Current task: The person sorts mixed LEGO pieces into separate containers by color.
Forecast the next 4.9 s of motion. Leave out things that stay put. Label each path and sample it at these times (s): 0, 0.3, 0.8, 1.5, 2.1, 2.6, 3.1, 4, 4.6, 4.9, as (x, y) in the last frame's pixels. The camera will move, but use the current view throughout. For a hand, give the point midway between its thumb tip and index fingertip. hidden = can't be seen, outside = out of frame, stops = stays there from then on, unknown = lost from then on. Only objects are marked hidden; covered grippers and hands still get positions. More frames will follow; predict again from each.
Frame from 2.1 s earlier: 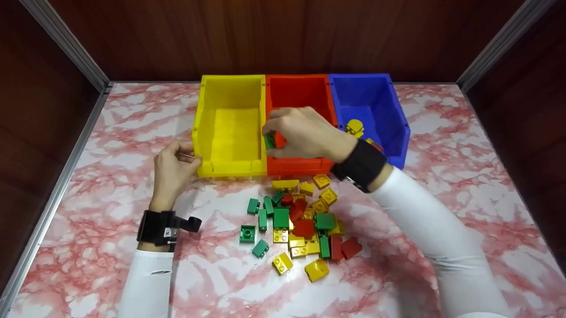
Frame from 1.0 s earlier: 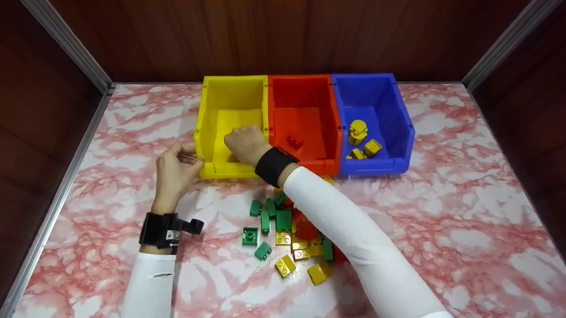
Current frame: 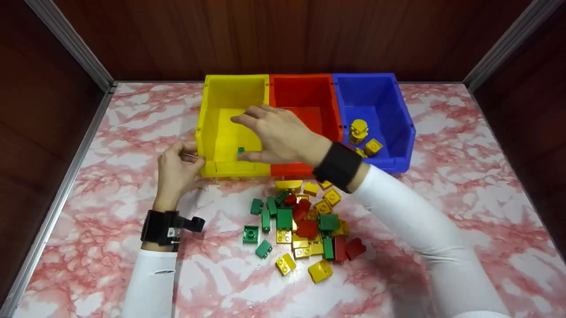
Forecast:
wide green brick: (328, 223) (328, 223) (328, 223) (327, 221) (317, 189) (269, 150) (234, 138) (223, 154) (230, 154) (230, 154)
right hand: (240, 137) (271, 157) (321, 190) (324, 222) (313, 191) (265, 152) (234, 140) (225, 145) (234, 145) (260, 162)

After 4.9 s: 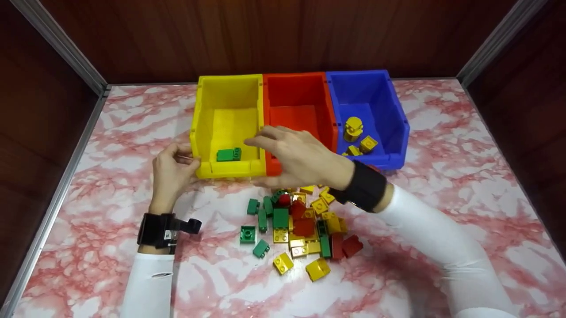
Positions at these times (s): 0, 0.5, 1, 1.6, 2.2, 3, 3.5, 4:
narrow red brick: (297, 209) (297, 209) (298, 209) (296, 205) (293, 145) (288, 148) stops
right hand: (254, 162) (297, 200) (298, 215) (302, 198) (291, 145) (287, 148) (284, 152) (300, 200)

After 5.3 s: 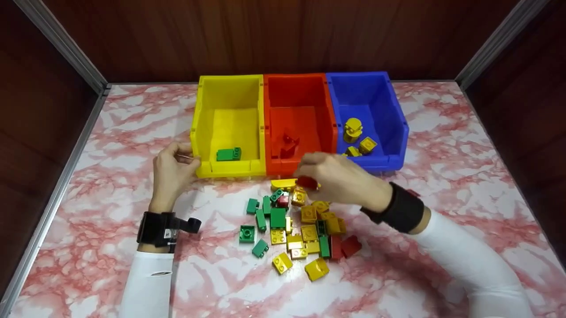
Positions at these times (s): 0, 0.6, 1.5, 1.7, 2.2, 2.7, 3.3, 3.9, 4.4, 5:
wide red brick: (307, 183) (300, 145) (302, 150) stops
curved red brick: (351, 246) (351, 246) (351, 246) (351, 246) (351, 246) (351, 246) (359, 237) (338, 177) (305, 141) hidden
right hand: (304, 184) (303, 143) (302, 142) (307, 148) (343, 213) (347, 247) (355, 239) (334, 178) (304, 144) (301, 146)

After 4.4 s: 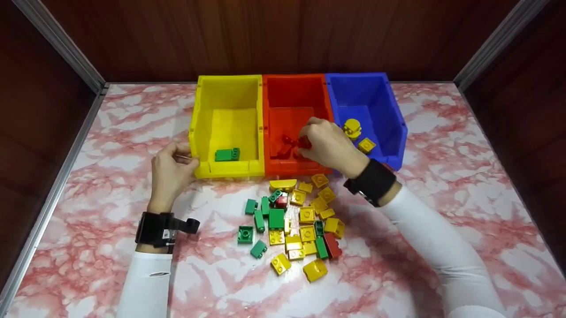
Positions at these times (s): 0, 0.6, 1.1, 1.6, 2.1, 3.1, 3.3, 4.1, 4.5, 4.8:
curved yellow brick: (334, 227) (334, 227) (334, 227) (334, 227) (334, 228) (354, 197) (360, 173) (350, 137) (348, 139) (347, 141)
right hand: (302, 145) (299, 146) (297, 147) (330, 177) (341, 221) (357, 199) (365, 174) (351, 141) stops

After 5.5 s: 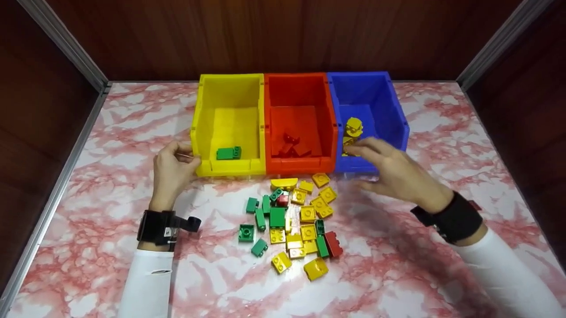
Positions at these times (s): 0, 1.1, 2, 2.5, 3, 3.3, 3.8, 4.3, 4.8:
small yellow brick: (325, 211) (324, 212) (348, 183) (362, 142) stops
right hand: (351, 166) (326, 217) (348, 185) (361, 143) (361, 141) (360, 141) (351, 169) (331, 195) (328, 197)

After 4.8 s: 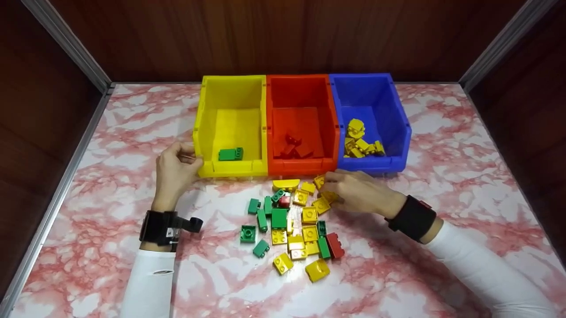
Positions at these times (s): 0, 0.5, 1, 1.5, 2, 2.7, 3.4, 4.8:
square yellow brick: (330, 196) (336, 202) (355, 177) (371, 143) (371, 149) stops
square yellow brick: (320, 182) (320, 182) (320, 182) (320, 182) (320, 182) (320, 182) (319, 181) (344, 199)
right hand: (330, 199) (333, 206) (352, 182) (368, 144) (369, 144) (339, 182) (327, 194) (344, 202)

